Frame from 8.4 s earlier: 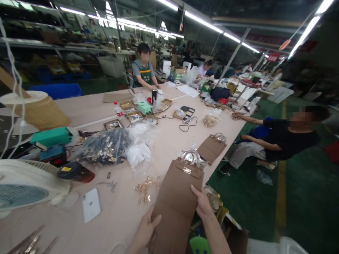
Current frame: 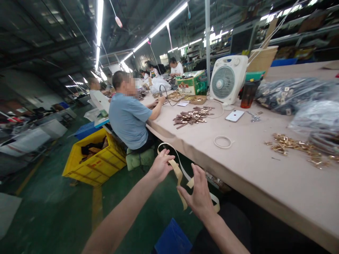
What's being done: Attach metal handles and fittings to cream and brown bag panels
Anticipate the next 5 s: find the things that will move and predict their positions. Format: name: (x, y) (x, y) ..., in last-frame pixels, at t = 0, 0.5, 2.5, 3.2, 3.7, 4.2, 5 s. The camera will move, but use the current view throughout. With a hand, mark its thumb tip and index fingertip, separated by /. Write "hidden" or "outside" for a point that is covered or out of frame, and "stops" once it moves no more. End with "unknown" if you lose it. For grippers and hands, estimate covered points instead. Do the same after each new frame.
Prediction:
long cream tape strip: (186, 175) (186, 187) (224, 177) hidden hidden hidden (236, 164)
left hand: (174, 156)/(167, 146) (180, 165)/(179, 160) unknown
right hand: (182, 185)/(192, 164) (197, 185)/(189, 177) (239, 154)/(235, 155) (239, 148)/(249, 141) outside unknown

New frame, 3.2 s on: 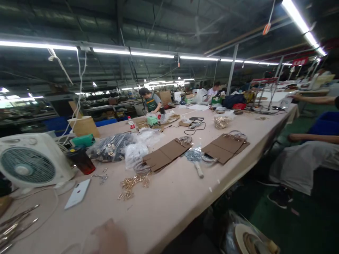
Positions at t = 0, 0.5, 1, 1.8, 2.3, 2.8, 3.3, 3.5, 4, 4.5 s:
brown bag panel with handles: hidden hidden hidden (182, 168) (164, 221) (162, 231) (169, 218) stops
small gold metal fitting: hidden hidden hidden hidden hidden hidden hidden (143, 181) (173, 187) (169, 187)
right hand: outside/(92, 236) (173, 190)/(169, 185) (203, 169)/(197, 165) (195, 169)/(193, 169) unknown

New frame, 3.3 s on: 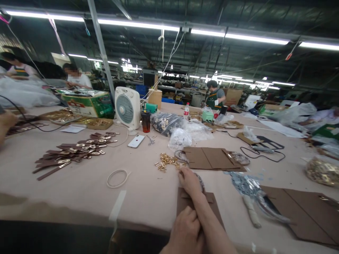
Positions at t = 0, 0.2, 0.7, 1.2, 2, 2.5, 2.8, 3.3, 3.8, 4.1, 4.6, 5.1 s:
small gold metal fitting: hidden (182, 168) (210, 200) (206, 197) (206, 196) (207, 200) (207, 200) (207, 201) (208, 202) (208, 203) (209, 204) (208, 207)
left hand: (203, 236)/(205, 227) (201, 224)/(205, 220) (207, 198)/(210, 196) (207, 198)/(206, 194) (208, 201)/(204, 196) (209, 205)/(206, 198) (210, 207)/(207, 199) (209, 205)/(209, 200) (209, 207)/(209, 199) (211, 209)/(211, 202) (211, 209)/(213, 204) (207, 205)/(209, 192)
right hand: (181, 175)/(180, 174) (185, 174)/(185, 175) (213, 196)/(209, 196) (208, 203)/(208, 201) (211, 202)/(208, 200) (212, 204)/(210, 204) (211, 205)/(211, 204) (213, 207)/(212, 206) (214, 205)/(211, 203) (215, 205)/(211, 204) (216, 203)/(212, 203) (212, 203)/(207, 197)

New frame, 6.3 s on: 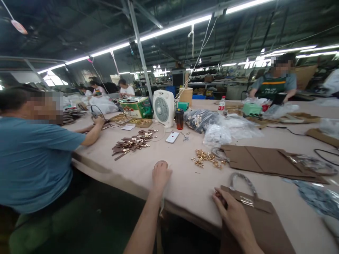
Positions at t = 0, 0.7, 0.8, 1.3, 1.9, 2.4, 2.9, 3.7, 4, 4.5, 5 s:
thin white tape roll: (161, 167) (211, 184) (211, 183) (203, 187) (201, 187) (181, 173) (168, 163) stops
small gold metal fitting: hidden hidden hidden hidden (218, 193) (218, 193) (217, 193) (245, 193) (242, 192) (240, 192) (245, 197)
left hand: (169, 170)/(169, 165) (213, 197)/(220, 192) (213, 197)/(221, 192) (215, 198)/(222, 198) (214, 190)/(217, 191) (179, 163)/(182, 153) (214, 185)/(209, 184) (242, 195)/(244, 196) (242, 196)/(244, 196) (240, 195)/(243, 195) (244, 201)/(243, 199)
right hand: (215, 198)/(215, 191) (222, 200)/(222, 193) (222, 200)/(221, 196) (223, 201)/(220, 200) (229, 203)/(228, 204) (252, 199)/(252, 198) (264, 200)/(262, 203) (252, 197)/(248, 192) (248, 196)/(246, 196) (244, 196)/(243, 195) (246, 199)/(246, 193)

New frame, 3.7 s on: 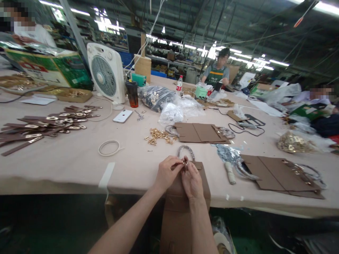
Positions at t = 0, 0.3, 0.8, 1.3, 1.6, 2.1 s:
right hand: (189, 164)/(187, 161) (187, 164)/(186, 164) (184, 165)/(183, 164) (185, 167)/(186, 162) (191, 164)/(190, 160) (184, 167)/(180, 161)

